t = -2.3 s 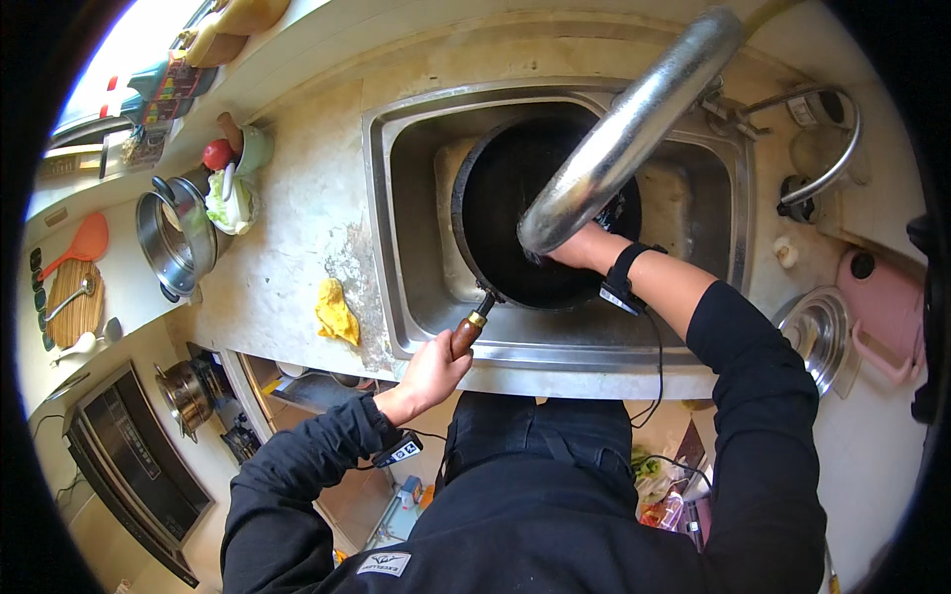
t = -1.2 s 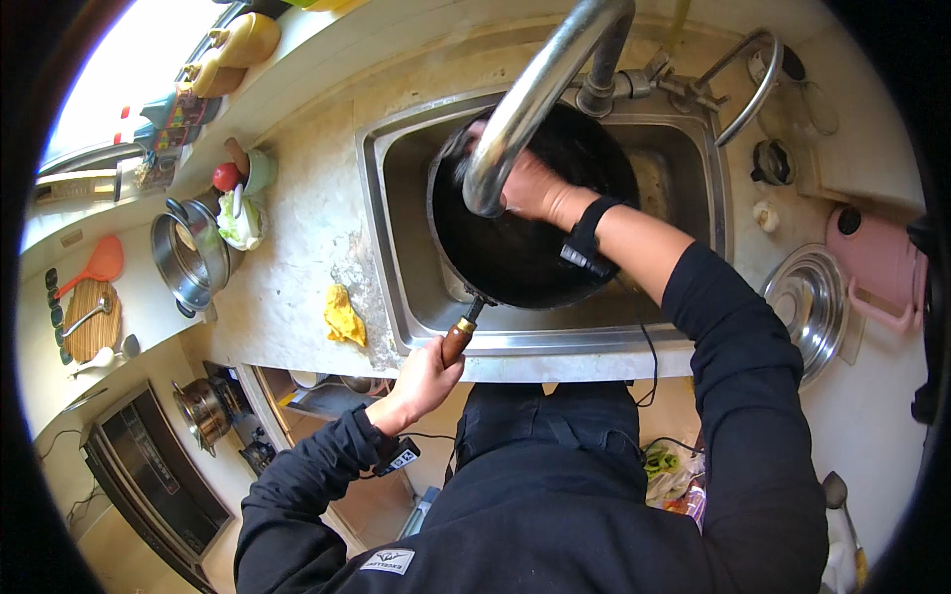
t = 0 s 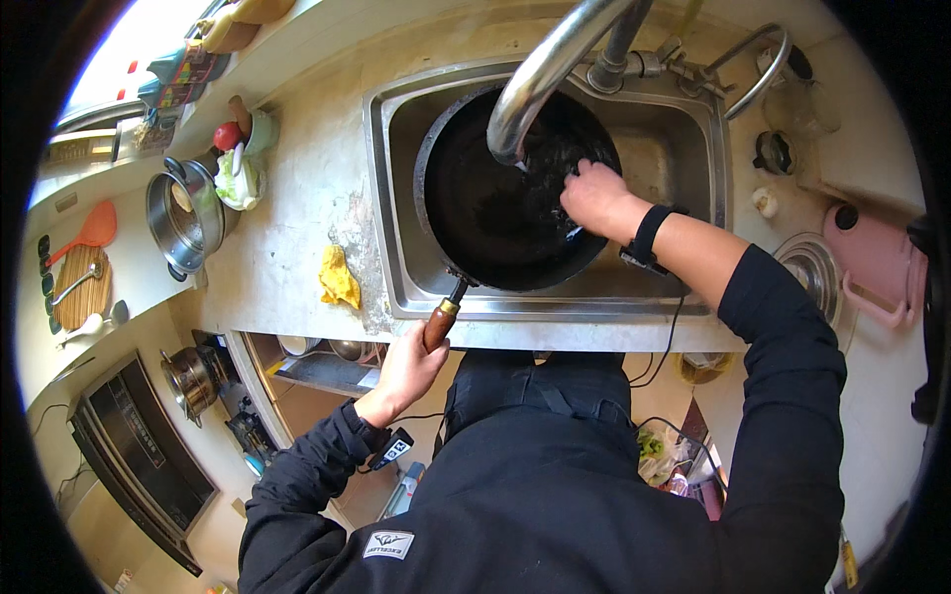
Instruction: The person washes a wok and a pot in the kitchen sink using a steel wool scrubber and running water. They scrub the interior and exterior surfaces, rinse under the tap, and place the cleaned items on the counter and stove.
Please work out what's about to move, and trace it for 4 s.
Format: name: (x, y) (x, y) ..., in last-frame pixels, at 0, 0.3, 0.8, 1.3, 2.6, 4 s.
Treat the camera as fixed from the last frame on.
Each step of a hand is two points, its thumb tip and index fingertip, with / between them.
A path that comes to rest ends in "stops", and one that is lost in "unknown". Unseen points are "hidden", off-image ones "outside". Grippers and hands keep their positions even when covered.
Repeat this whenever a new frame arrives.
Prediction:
black wok with wooden handle: (517, 189) (493, 170) (497, 185) (486, 182) (463, 188) (315, 159)
steel wool scrubber: (576, 181) (487, 248) (499, 268) (533, 157) (524, 236) (622, 251)
left hand: (445, 343)/(432, 339) (439, 333)/(426, 329) (431, 346)/(417, 342) (432, 349)/(421, 342) (396, 354)/(379, 345) (285, 362)/(268, 363)
right hand: (580, 205)/(580, 202) (495, 247)/(486, 226) (512, 263)/(495, 258) (544, 163)/(541, 158) (533, 245)/(528, 211) (620, 262)/(633, 229)

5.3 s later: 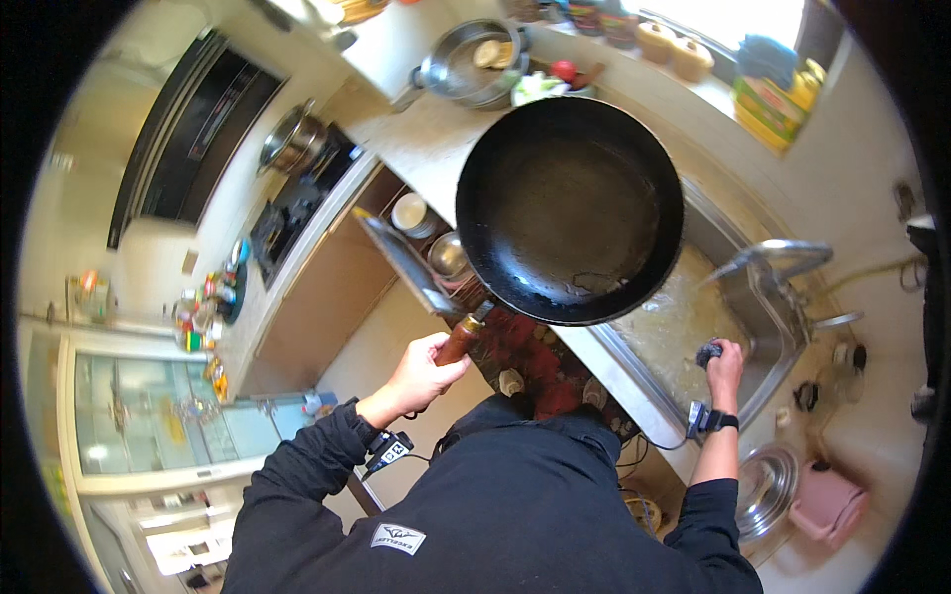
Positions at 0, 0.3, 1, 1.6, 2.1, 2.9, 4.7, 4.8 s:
black wok with wooden handle: (569, 209) (479, 224) (276, 259) (246, 236) (253, 223) stops
steel wool scrubber: (709, 353) (704, 315) (551, 214) (412, 156) (366, 154) (345, 116) (378, 321) (388, 337)
two-handled stainless steel pot: (294, 143) (294, 143) (294, 143) (294, 143) (294, 143) (294, 143) (354, 241) (363, 250)
long metal ladle: hidden hidden hidden (284, 144) (284, 144) (284, 144) (326, 253) (333, 259)
left hand: (468, 363)/(461, 358) (401, 370)/(397, 370) (274, 332)/(273, 338) (251, 273)/(250, 279) (254, 257)/(253, 262) (249, 254)/(242, 252) (323, 195)/(325, 197) (333, 201)/(337, 203)
right hand: (713, 350)/(711, 336) (710, 312)/(712, 299) (551, 217)/(558, 208) (412, 161)/(418, 150) (368, 153)/(368, 150) (341, 107)/(340, 111) (389, 285)/(386, 280) (401, 309)/(397, 304)

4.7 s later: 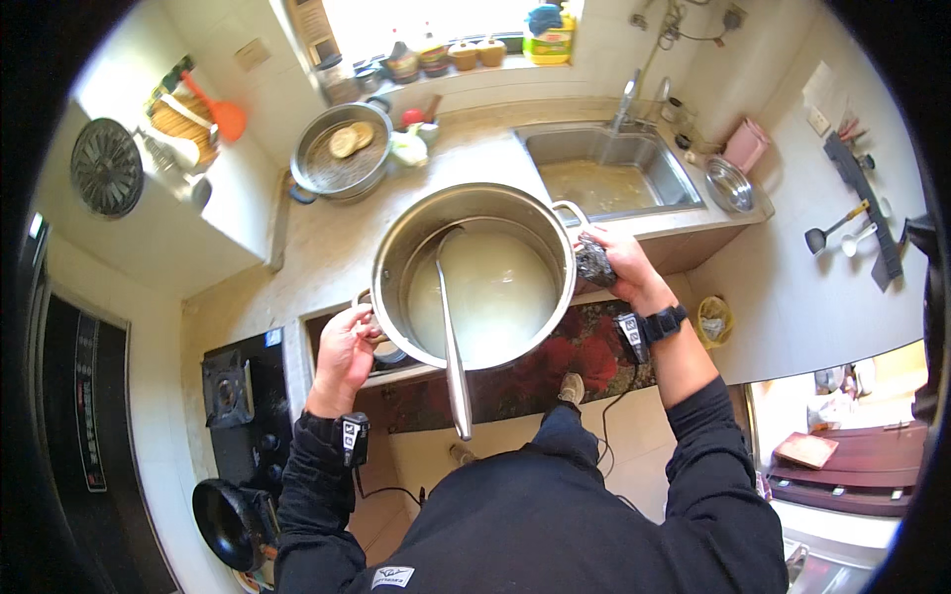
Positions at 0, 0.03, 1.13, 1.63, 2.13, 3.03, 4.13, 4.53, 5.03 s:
steel wool scrubber: (593, 263) (611, 260) (748, 165) (732, 133) (721, 106) (713, 103) (679, 152) (648, 180) (641, 188)
two-handled stainless steel pot: (473, 276) (493, 268) (691, 158) (688, 152) (683, 133) (683, 133) (630, 158) (605, 180) (596, 192)
long metal ladle: (450, 327) (469, 317) (646, 172) (652, 180) (659, 173) (664, 175) (597, 175) (577, 188) (593, 189)
left hand: (356, 310)/(360, 310) (381, 297)/(386, 296) (648, 175)/(651, 184) (653, 180)/(655, 185) (657, 173)/(660, 181) (660, 181)/(662, 184) (599, 178)/(602, 184) (582, 193)/(582, 199) (590, 195)/(595, 199)
right hand: (575, 225)/(564, 232) (601, 224)/(590, 231) (742, 145)/(736, 144) (721, 119)/(714, 119) (706, 97)/(703, 101) (699, 99)/(698, 106) (666, 138)/(664, 140) (641, 162)/(640, 168) (635, 173)/(634, 179)

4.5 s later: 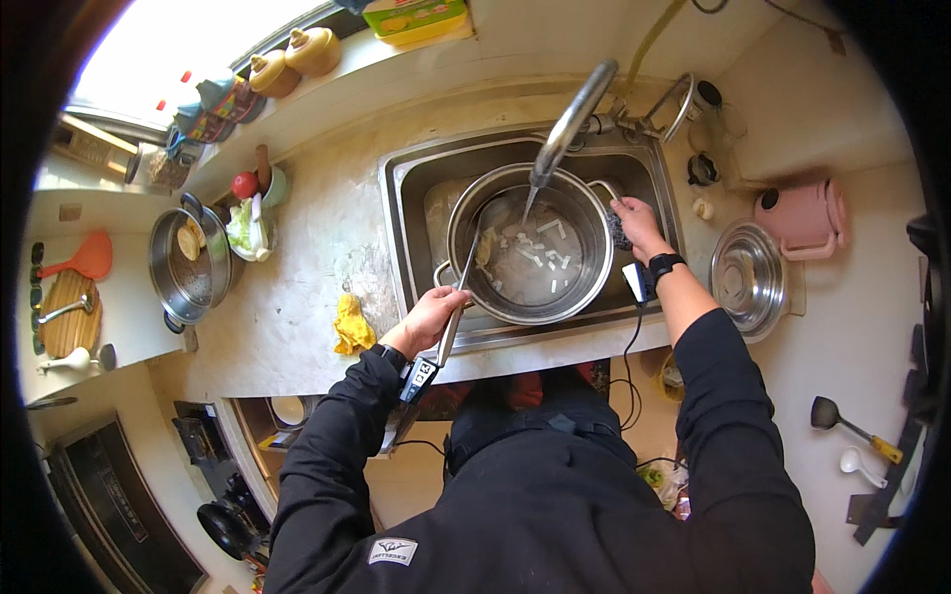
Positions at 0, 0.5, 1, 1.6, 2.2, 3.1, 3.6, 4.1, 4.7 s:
steel wool scrubber: (618, 230) (607, 233) (632, 250) (549, 224) (549, 198) (538, 211) (523, 223) (534, 225) (508, 227)
long metal ladle: (464, 281) (487, 288) (501, 274) (522, 287) (524, 271) (518, 284) (517, 291) (520, 297) (513, 293)
left hand: (468, 293)/(470, 300) (477, 302)/(481, 314) (492, 297)/(495, 317) (508, 304)/(506, 330) (534, 299)/(538, 310) (512, 315)/(517, 343) (510, 324)/(513, 351) (514, 331)/(515, 358) (514, 334)/(513, 356)
right hand: (612, 199)/(612, 202) (601, 208)/(602, 212) (636, 227)/(628, 229) (549, 223)/(546, 213) (546, 205)/(549, 187) (542, 218)/(535, 205) (539, 223)/(530, 210) (538, 227)/(532, 210) (521, 241)/(507, 238)

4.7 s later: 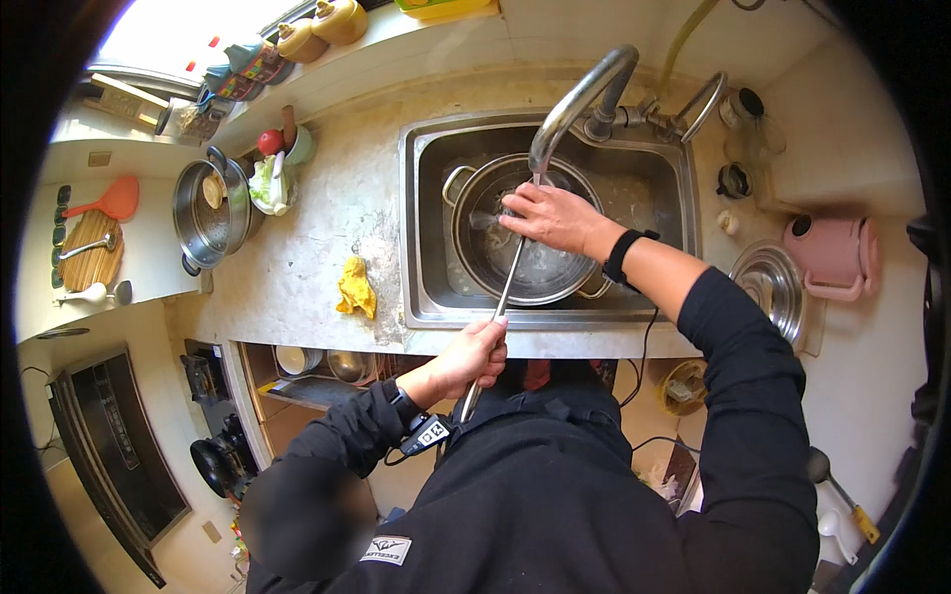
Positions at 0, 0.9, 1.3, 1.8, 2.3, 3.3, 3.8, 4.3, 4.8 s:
steel wool scrubber: (517, 211) (531, 209) (558, 191) (519, 228) (557, 190) (541, 197) (531, 215) (556, 196) (548, 185)
left hand: (505, 319)/(500, 341) (496, 328)/(492, 345) (488, 325)/(479, 348) (494, 327)/(484, 351) (490, 338)/(488, 353) (483, 336)/(476, 332) (485, 340)/(478, 336) stops
right hand: (528, 226)/(514, 221) (543, 200)/(533, 198) (549, 183)/(552, 186) (520, 215)/(513, 226) (550, 193)/(556, 178) (552, 203)/(540, 185) (526, 216)/(525, 203) (538, 202)/(544, 193) (539, 187)/(540, 186)

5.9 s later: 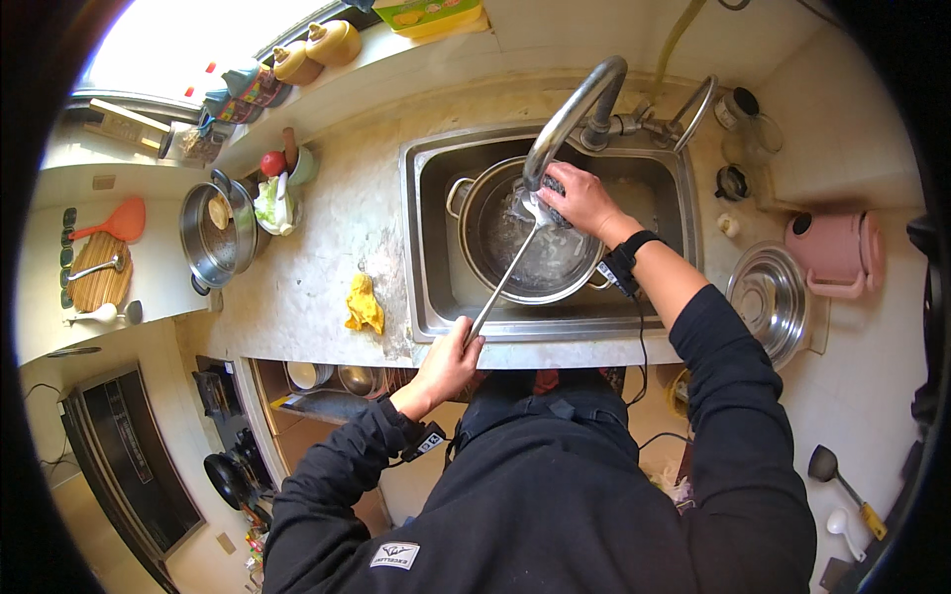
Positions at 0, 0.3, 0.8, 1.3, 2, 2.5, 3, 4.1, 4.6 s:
steel wool scrubber: (550, 199) (553, 195) (533, 203) (557, 231) (585, 229) (546, 222) (538, 226) (532, 235) (517, 256)
long metal ladle: (505, 276) (511, 280) (506, 288) (499, 279) (505, 284) (515, 291) (509, 298) stops
left hand: (481, 339)/(471, 334) (484, 346)/(475, 338) (476, 355)/(468, 347) (479, 353)/(469, 349) (490, 324)/(498, 335) (498, 327)/(505, 343) (496, 335)/(501, 350) (503, 330)/(508, 348) (504, 320)/(506, 339)
right hand: (542, 191)/(541, 174) (542, 190)/(547, 181) (524, 214)/(523, 201) (556, 197)/(555, 210) (585, 211)/(585, 207) (558, 224)/(556, 212) (555, 227)/(546, 217) (531, 224)/(534, 236) (520, 244)/(520, 251)

